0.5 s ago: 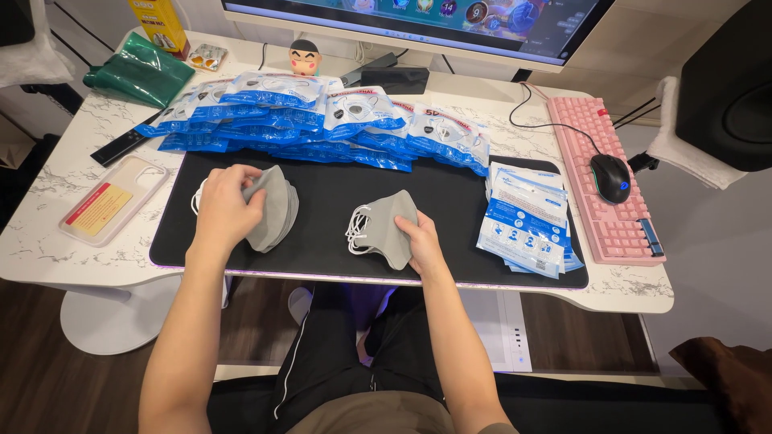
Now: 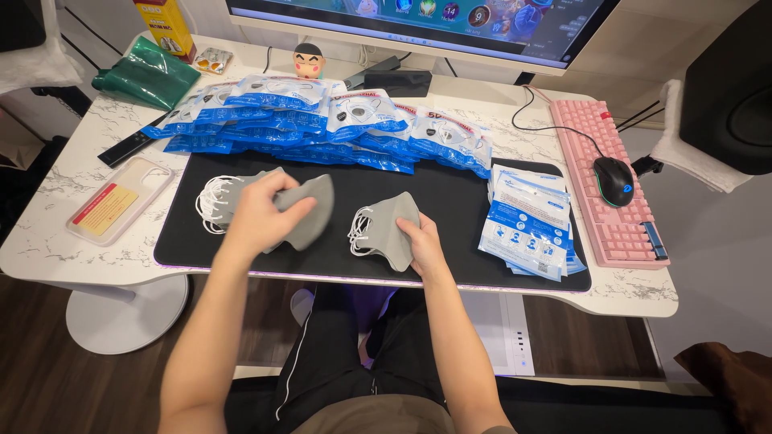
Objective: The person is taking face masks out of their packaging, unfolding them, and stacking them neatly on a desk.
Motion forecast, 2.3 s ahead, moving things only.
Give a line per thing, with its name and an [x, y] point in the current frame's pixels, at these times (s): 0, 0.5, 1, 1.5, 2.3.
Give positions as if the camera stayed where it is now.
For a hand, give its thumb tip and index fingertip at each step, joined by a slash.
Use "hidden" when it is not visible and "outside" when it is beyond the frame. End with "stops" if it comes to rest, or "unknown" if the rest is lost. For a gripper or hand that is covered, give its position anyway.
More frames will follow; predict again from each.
single grey face mask: [306, 211] [377, 234] [383, 240] [395, 236] [389, 229]
left hand: [309, 202]/[297, 202] [376, 211]/[378, 198] [388, 215]/[384, 210] [398, 212]/[393, 209] [284, 178]/[280, 177]

